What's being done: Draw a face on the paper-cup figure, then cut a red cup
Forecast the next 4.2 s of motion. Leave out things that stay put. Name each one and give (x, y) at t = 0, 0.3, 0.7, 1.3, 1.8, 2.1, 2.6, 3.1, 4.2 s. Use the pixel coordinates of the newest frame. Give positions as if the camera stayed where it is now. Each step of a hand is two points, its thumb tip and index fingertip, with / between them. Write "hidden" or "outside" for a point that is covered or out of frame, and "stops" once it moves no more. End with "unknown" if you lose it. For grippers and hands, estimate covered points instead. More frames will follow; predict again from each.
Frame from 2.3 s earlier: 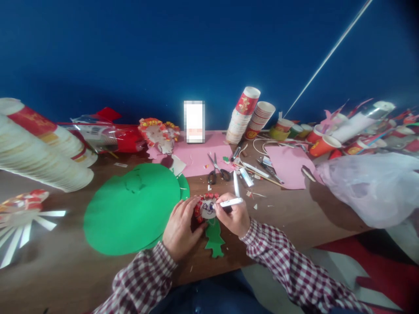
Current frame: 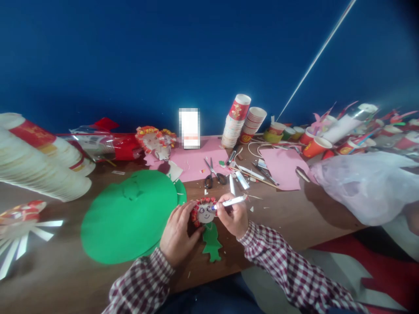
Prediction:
white marker with purple tip: (230, 202) (230, 202) (227, 204) (225, 204) (225, 205) (224, 204) (233, 202) (238, 204) (234, 196)
left hand: (200, 226)/(197, 203) (199, 226)/(197, 203) (200, 226)/(197, 203) (200, 226)/(197, 203) (200, 226)/(197, 203) (200, 226)/(197, 203) (200, 225)/(197, 203) (200, 224)/(197, 202) (200, 203)/(200, 197)
right hand: (218, 204)/(220, 207) (218, 205)/(219, 207) (215, 208)/(216, 209) (214, 208)/(215, 209) (214, 208)/(215, 209) (213, 208)/(214, 210) (222, 201)/(222, 205) (229, 197)/(225, 190) (228, 203)/(232, 181)

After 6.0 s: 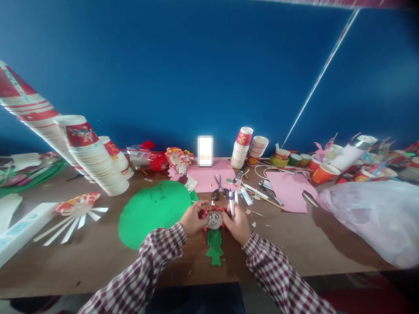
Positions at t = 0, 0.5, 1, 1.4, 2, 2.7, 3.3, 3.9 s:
paper-cup figure with red fringe and green body: (214, 229) (212, 225) (182, 201) (141, 193) (153, 200) (167, 207) (174, 206) (182, 204)
white marker with purple tip: (232, 205) (232, 204) (229, 202) (224, 205) (228, 208) (201, 205) stops
left hand: (209, 220)/(210, 203) (209, 213)/(208, 199) (180, 195)/(178, 179) (138, 186)/(140, 178) (150, 191)/(154, 181) (164, 194)/(168, 182) (173, 196)/(172, 184) (178, 206)/(175, 192)
right hand: (224, 212)/(229, 214) (221, 211)/(227, 212) (224, 209)/(221, 210) (225, 209)/(224, 214) (226, 215)/(231, 212) (204, 210)/(207, 203) (169, 204)/(168, 199) (178, 201)/(176, 198)

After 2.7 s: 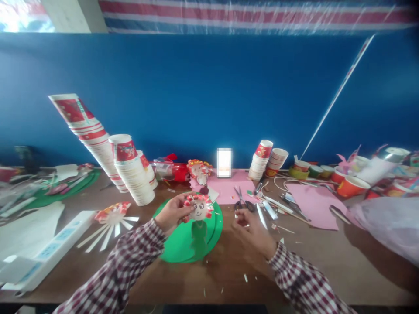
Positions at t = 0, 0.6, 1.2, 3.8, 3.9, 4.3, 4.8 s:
paper-cup figure with red fringe and green body: (199, 219) (208, 218) (214, 216) (225, 216) (225, 214) (228, 205) (219, 204)
left hand: (198, 206)/(197, 193) (207, 208)/(201, 195) (210, 218)/(204, 204) unknown
right hand: (234, 223)/(235, 216) (204, 215)/(201, 210) (211, 213)/(207, 210) (223, 215)/(222, 209) (223, 212)/(222, 207) (227, 212)/(226, 203) (216, 200)/(216, 198)

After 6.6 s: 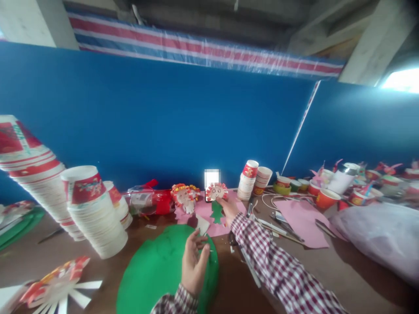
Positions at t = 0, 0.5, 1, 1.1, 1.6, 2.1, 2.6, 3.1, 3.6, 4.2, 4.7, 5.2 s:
paper-cup figure with red fringe and green body: (217, 200) (205, 188) (198, 173) (198, 170) (200, 161) (211, 156) (214, 166) (217, 198) (215, 241) (212, 243) stops
left hand: (207, 243)/(200, 231) (213, 249)/(207, 234) (215, 250)/(211, 237) (216, 250)/(213, 238) (217, 252)/(218, 249) (216, 251)/(217, 247) (217, 252)/(218, 248) (213, 247)/(213, 243) (212, 244)/(204, 233) stops
right hand: (216, 197)/(217, 200) (204, 188)/(206, 191) (197, 172)/(199, 173) (197, 169)/(199, 170) (199, 162)/(200, 161) (211, 156)/(215, 161) (214, 165)/(217, 168) (218, 199)/(219, 199) (215, 239)/(212, 234) (213, 244)/(209, 237) (211, 245)/(211, 243) (211, 244)/(211, 242)

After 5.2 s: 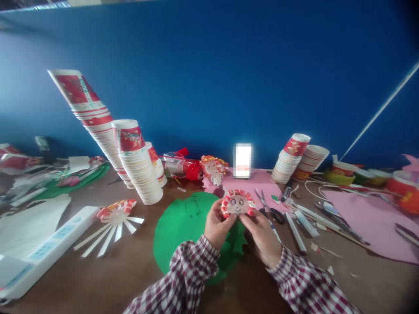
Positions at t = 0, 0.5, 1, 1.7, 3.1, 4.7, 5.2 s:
paper-cup figure with red fringe and green body: (238, 214) (238, 213) (238, 212) (241, 211) (235, 213) (221, 168) (210, 170)
left hand: (239, 214)/(229, 200) (239, 213)/(229, 200) (238, 213)/(230, 200) (237, 209)/(231, 201) (237, 212)/(227, 199) (235, 209)/(233, 209) (239, 221)/(241, 221)
right hand: (239, 212)/(238, 211) (240, 212)/(236, 208) (240, 213)/(236, 208) (244, 211)/(242, 210) (238, 215)/(239, 217) (221, 167)/(222, 169) (210, 168)/(213, 171)

